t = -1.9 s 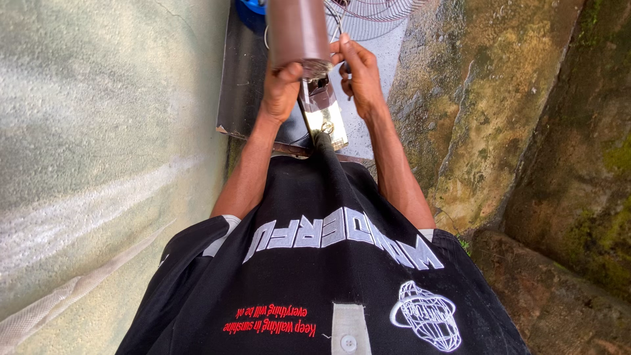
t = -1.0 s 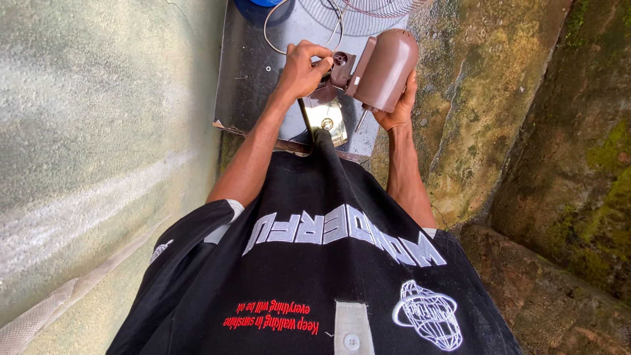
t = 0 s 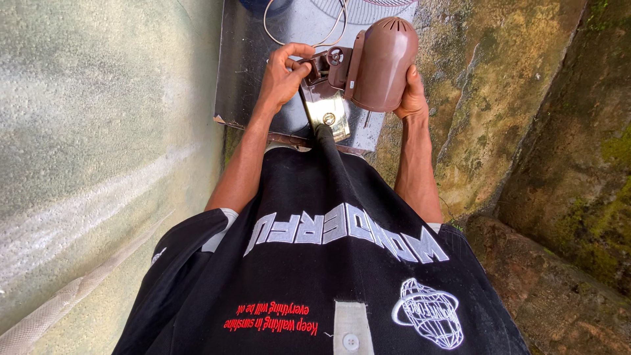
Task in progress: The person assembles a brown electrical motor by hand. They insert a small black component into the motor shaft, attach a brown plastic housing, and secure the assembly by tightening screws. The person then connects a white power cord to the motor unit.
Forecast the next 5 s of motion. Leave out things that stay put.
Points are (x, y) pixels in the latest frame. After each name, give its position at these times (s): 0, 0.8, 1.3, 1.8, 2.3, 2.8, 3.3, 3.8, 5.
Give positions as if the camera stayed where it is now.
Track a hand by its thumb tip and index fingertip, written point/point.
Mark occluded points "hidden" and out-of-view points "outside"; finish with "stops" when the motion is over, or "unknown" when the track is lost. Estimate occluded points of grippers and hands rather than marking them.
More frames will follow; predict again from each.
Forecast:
brown fan motor housing: (383, 65) (368, 70) (354, 56) (312, 38) (284, 35) (272, 42) (274, 46) (276, 44) (280, 43)
small black round component: hidden hidden hidden hidden (350, 53) (338, 51) (338, 59) (326, 48) (324, 51)
left hand: (309, 68)/(313, 53) (314, 81)/(315, 51) (315, 86)/(312, 28) (327, 56)/(302, 30) (272, 42)/(293, 36) (247, 45)/(283, 35) (249, 52)/(285, 42) (249, 50)/(284, 41) (255, 48)/(289, 39)
right hand: (412, 69)/(387, 54) (395, 77)/(377, 50) (378, 59)/(358, 61) (344, 20)/(331, 50) (345, 54)/(338, 47) (348, 50)/(329, 37) (348, 57)/(333, 43) (322, 60)/(327, 41) (325, 53)/(325, 44)

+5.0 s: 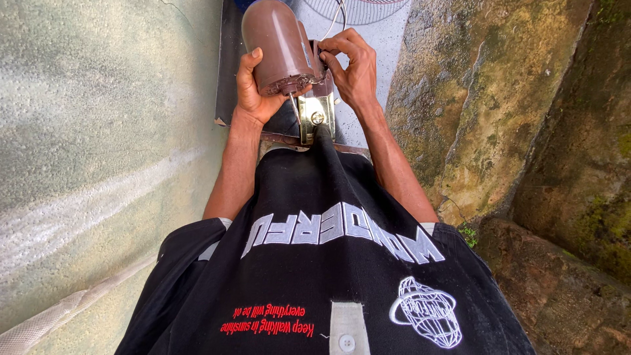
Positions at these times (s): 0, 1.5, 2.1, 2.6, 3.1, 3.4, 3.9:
left hand: (254, 53)/(287, 44) (249, 55)/(287, 41) (263, 52)/(287, 45) (271, 44)/(293, 45) (258, 57)/(286, 48) (269, 67)/(292, 55) (271, 67)/(291, 56)
right hand: (322, 55)/(322, 47) (327, 53)/(324, 42) (354, 55)/(349, 43) (325, 69)/(324, 54) (321, 58)/(321, 44) (323, 53)/(327, 47) (336, 54)/(329, 50)

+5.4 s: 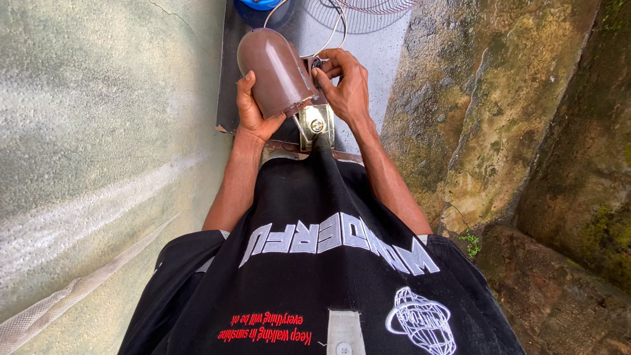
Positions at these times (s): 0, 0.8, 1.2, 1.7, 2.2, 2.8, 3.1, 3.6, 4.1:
brown fan motor housing: (275, 73) (277, 73) (276, 70) (275, 68) (276, 66) (276, 64) (285, 61) (298, 60) (309, 58)
left hand: (248, 76)/(281, 62) (251, 75)/(281, 64) (249, 72)/(281, 61) (247, 69)/(282, 59) (249, 67)/(282, 56) (251, 64)/(285, 56) (263, 57)/(292, 53) (286, 52)/(309, 51) (304, 47)/(306, 51)
right hand: (317, 71)/(321, 57) (318, 69)/(321, 64) (319, 71)/(322, 64) (316, 75)/(316, 64) (317, 69)/(317, 64) (348, 58)/(344, 49) (332, 67)/(330, 63) (325, 74)/(328, 64) (323, 81)/(326, 60)

